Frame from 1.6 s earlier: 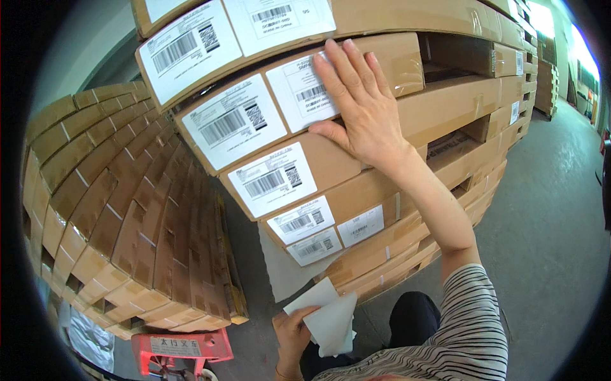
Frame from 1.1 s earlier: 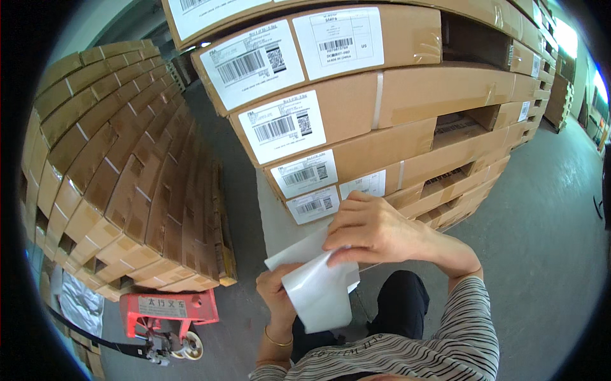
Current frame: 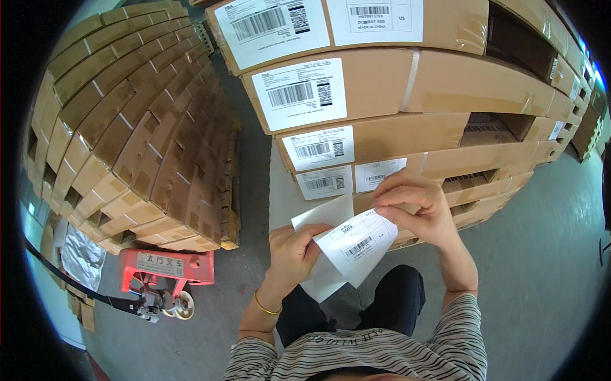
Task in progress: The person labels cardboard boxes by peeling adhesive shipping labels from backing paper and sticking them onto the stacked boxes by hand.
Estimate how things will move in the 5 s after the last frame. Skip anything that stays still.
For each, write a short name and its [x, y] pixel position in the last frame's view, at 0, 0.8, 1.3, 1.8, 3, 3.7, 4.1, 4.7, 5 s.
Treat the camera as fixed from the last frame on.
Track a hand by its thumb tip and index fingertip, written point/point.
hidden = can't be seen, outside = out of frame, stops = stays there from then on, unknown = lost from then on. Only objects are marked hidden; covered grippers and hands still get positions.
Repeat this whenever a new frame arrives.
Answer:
white label backing paper strip: [327, 248] [376, 205] [383, 193] [382, 213] [374, 268] [343, 262] [337, 251] [373, 237] [374, 232]
white barcode shipping label: [356, 243] [391, 85] [384, 85] [380, 82] stops
white barcode shipping label: hidden hidden hidden hidden hidden [361, 266] [435, 245] [389, 145] [387, 143]
left hand: [322, 235]/[324, 230] [360, 174]/[372, 176] [365, 160]/[378, 160] [367, 193]/[382, 189] [349, 270]/[355, 257] [337, 264]/[339, 257] [314, 253]/[314, 246] [361, 215]/[360, 215] [364, 207]/[367, 208]
right hand: [381, 215]/[380, 206] [406, 74]/[417, 62] [396, 76]/[412, 62] [414, 96]/[448, 61] [425, 254]/[409, 239] [382, 247]/[384, 242] [456, 218]/[463, 209] [398, 140]/[423, 125] [395, 139]/[420, 123]

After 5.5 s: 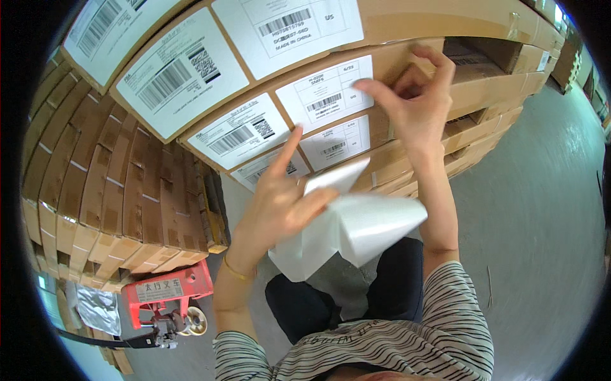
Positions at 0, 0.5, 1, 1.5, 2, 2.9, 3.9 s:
white label backing paper strip: [346, 217] [342, 278] [344, 256] [411, 247] [585, 259] hidden hidden
white barcode shipping label: [326, 94] [347, 107] [347, 107] [347, 107] [347, 107] [347, 107] hidden
left hand: [319, 203]/[331, 197] [330, 275]/[335, 262] [331, 265]/[329, 259] [389, 237]/[386, 237] [588, 235]/[579, 217] unknown
right hand: [365, 83]/[404, 60] [452, 82]/[412, 65] [394, 276]/[409, 269] [368, 341]/[377, 337] [458, 351]/[445, 359] unknown

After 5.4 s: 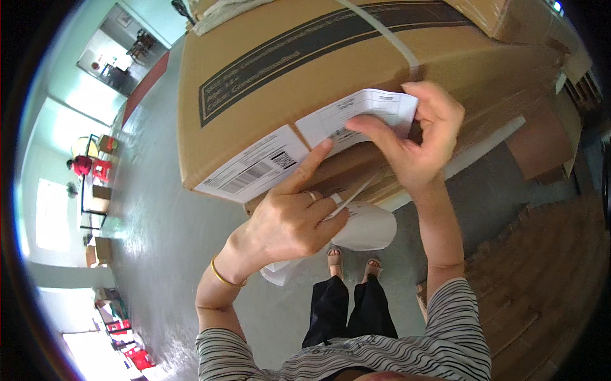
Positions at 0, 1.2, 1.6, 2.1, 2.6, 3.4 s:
white label backing paper strip: [355, 221] [363, 324] [352, 322] [397, 319] [403, 309] [410, 298]
white barcode shipping label: [355, 119] [349, 136] stops
left hand: [321, 220]/[331, 213] [360, 316]/[367, 309] [336, 335]/[335, 321] [305, 360]/[307, 352] [298, 352]/[297, 345] [275, 365]/[282, 357]
right hand: [358, 120]/[406, 81] [409, 318]/[389, 273] [367, 325]/[355, 303] [417, 314]/[414, 296] [421, 307]/[417, 293] [427, 292]/[424, 277]

